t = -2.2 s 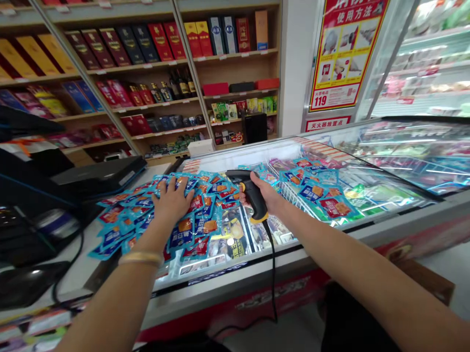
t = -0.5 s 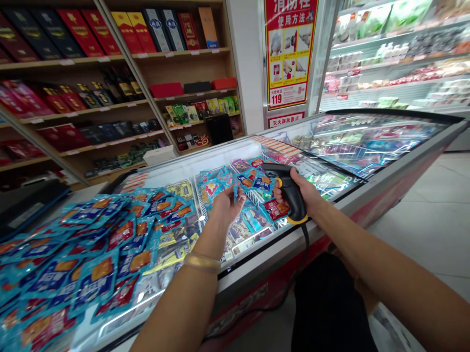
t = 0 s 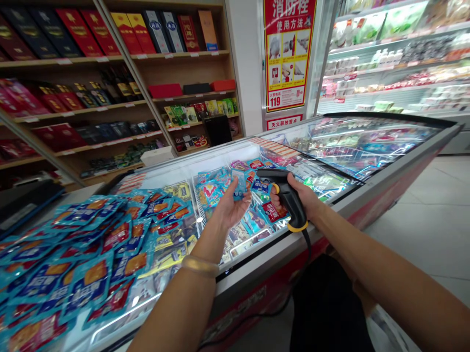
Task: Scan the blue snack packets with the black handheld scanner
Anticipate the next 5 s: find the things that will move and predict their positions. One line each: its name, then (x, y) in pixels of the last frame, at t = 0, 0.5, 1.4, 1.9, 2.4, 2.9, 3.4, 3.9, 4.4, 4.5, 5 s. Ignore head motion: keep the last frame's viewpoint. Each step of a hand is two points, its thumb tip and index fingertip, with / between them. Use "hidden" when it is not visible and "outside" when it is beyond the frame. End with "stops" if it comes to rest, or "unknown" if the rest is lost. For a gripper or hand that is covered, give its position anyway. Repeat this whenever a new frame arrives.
black handheld barcode scanner: (289, 197) (290, 198) (202, 216) (264, 188) (298, 187) (296, 196) (296, 199) (294, 195) (213, 209) (207, 213) (234, 201)
blue snack packet with navy label: (241, 186) (245, 184) (85, 217) hidden hidden hidden hidden hidden hidden hidden hidden
blue snack packet with red label: (274, 211) (274, 211) (274, 211) (274, 210) (274, 209) (249, 186) (249, 184) (238, 187) (111, 230) (115, 231) hidden
left hand: (238, 179)/(246, 183) (251, 185)/(248, 190) (143, 226)/(135, 212) (213, 205)/(203, 183) (277, 222)/(272, 197) (242, 183)/(252, 190) (242, 182)/(254, 192) (235, 181)/(240, 178) (137, 226)/(133, 211) (139, 232)/(136, 216) (151, 219)/(137, 199)
right hand: (285, 171)/(276, 190) (287, 173)/(278, 193) (196, 189)/(185, 211) (263, 162)/(252, 180) (299, 167)/(287, 179) (292, 171)/(281, 189) (291, 175)/(282, 194) (290, 172)/(281, 188) (207, 181)/(200, 205) (200, 184)/(193, 209) (231, 174)/(220, 195)

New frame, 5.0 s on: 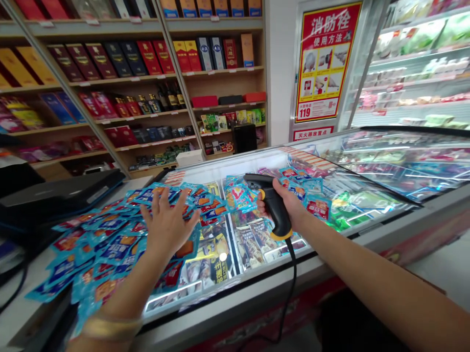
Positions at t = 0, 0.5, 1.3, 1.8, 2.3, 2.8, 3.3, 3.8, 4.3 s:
black handheld barcode scanner: (274, 203) (352, 201) (355, 202) (352, 209) (352, 206) (273, 203) (262, 207) (330, 193) (330, 195)
blue snack packet with red label: (318, 208) (320, 206) (305, 192) (298, 187) (295, 185) (181, 187) (174, 199) (168, 211) (168, 211)
left hand: (196, 209)/(187, 190) (323, 213)/(307, 191) (297, 193)/(301, 194) (284, 184)/(288, 191) (281, 183)/(290, 189) (186, 193)/(190, 183) (187, 205)/(182, 191) (290, 195)/(279, 174) (300, 205)/(292, 193)
right hand: (272, 177)/(261, 196) (354, 178)/(338, 189) (358, 179)/(342, 189) (350, 183)/(333, 198) (351, 180)/(336, 195) (270, 177)/(261, 195) (261, 183)/(252, 199) (330, 173)/(319, 183) (332, 174)/(319, 184)

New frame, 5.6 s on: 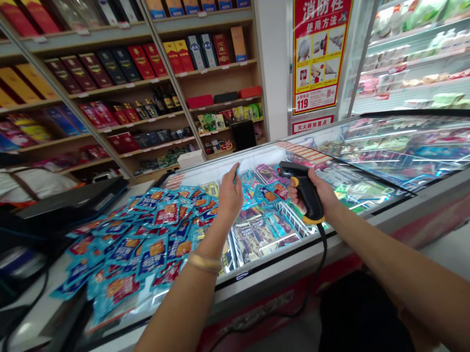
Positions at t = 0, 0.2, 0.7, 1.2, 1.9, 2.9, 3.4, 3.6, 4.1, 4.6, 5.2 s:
black handheld barcode scanner: (307, 190) (272, 194) (257, 203) (313, 183) (313, 186) (310, 191) (310, 191) (300, 190) (237, 213) (267, 197) (302, 191)
blue snack packet with navy label: (236, 174) (175, 189) (150, 210) hidden hidden hidden hidden hidden hidden hidden hidden
blue snack packet: hidden hidden (279, 194) (278, 189) (261, 180) (262, 177) (240, 177) (229, 176) (147, 224) hidden hidden
left hand: (236, 177)/(237, 165) (183, 189)/(180, 175) (179, 207)/(171, 193) (282, 194)/(269, 176) (263, 179)/(264, 177) (259, 177)/(251, 175) unknown
right hand: (305, 167)/(294, 181) (272, 170)/(260, 185) (256, 181)/(245, 196) (315, 164)/(304, 176) (317, 164)/(304, 178) (307, 170)/(299, 184) (310, 167)/(299, 183) (300, 167)/(288, 183) (235, 189)/(224, 205) (265, 176)/(255, 190) (301, 172)/(291, 184)

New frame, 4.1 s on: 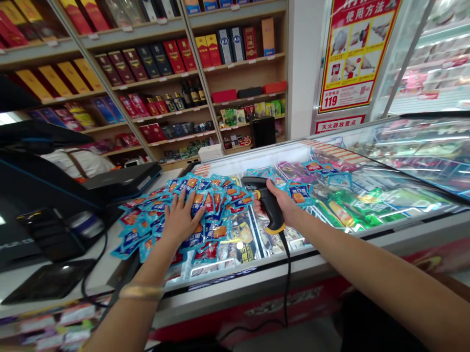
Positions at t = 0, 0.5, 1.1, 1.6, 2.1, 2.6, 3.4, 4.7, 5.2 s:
black handheld barcode scanner: (269, 202) (301, 190) (337, 188) (337, 192) (333, 198) (322, 192) (276, 192) (326, 191) (326, 194)
blue snack packet with navy label: (299, 195) (298, 192) (297, 190) (281, 179) (282, 183) (266, 176) (192, 190) hidden hidden
blue snack packet with red label: hidden hidden hidden (300, 186) (300, 186) (300, 186) (300, 186) (281, 180) (281, 181)
left hand: (202, 206)/(194, 191) (226, 191)/(218, 174) (302, 205)/(301, 185) (282, 183)/(275, 181) (277, 183)/(275, 180) (261, 175)/(262, 170) (208, 187)/(202, 175) (273, 173)/(278, 175) (268, 171)/(274, 173)
right hand: (267, 180)/(257, 193) (299, 169)/(289, 182) (337, 169)/(327, 180) (337, 169)/(326, 182) (327, 174)/(320, 190) (317, 170)/(309, 183) (276, 172)/(267, 185) (319, 170)/(313, 184) (315, 172)/(315, 189)

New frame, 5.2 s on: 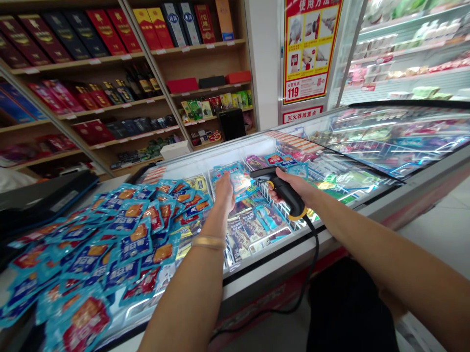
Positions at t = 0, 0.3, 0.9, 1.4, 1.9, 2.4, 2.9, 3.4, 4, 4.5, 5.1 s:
black handheld barcode scanner: (283, 191) (285, 187) (217, 200) (269, 176) (331, 165) (324, 170) (302, 182) (304, 185) (304, 188) (281, 186) (250, 196)
blue snack packet with red label: (239, 182) (207, 190) (130, 207) hidden hidden hidden hidden hidden hidden hidden hidden
blue snack packet with red label: (275, 159) (275, 159) (275, 159) (276, 160) (277, 160) (272, 176) (266, 183) (244, 172) (253, 172) (206, 172) (113, 215)
blue snack packet with navy label: hidden hidden hidden hidden (297, 156) (299, 171) (281, 189) stops
right hand: (272, 168)/(273, 187) (277, 164)/(272, 180) (213, 175)/(201, 195) (267, 156)/(257, 168) (335, 148)/(322, 155) (327, 150)/(315, 159) (303, 162)/(294, 172) (303, 162)/(294, 175) (300, 165)/(293, 178) (280, 161)/(269, 177) (250, 171)/(240, 187)

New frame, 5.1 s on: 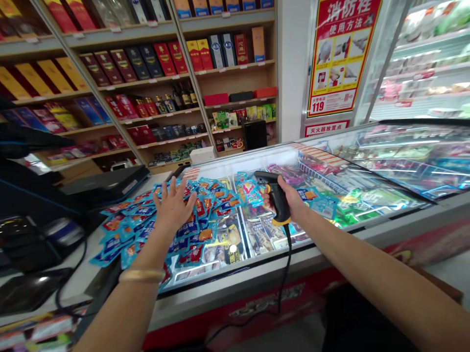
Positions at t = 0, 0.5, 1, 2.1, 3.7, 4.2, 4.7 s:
black handheld barcode scanner: (277, 198) (347, 189) (343, 194) (327, 195) (350, 193) (348, 205) (348, 206)
blue snack packet with red label: (172, 198) (181, 191) stops
blue snack packet with navy label: (306, 195) (306, 192) hidden (262, 168) (219, 258) stops
blue snack packet: (324, 205) (324, 205) (324, 205) hidden (321, 201) (289, 180) (288, 177)
left hand: (194, 193)/(185, 179) (301, 198)/(294, 178) unknown
right hand: (278, 176)/(269, 189) (350, 169)/(336, 178) (343, 173)/(332, 183) (327, 172)/(315, 186) (354, 173)/(340, 184) (340, 180)/(330, 196) (338, 180)/(330, 196)

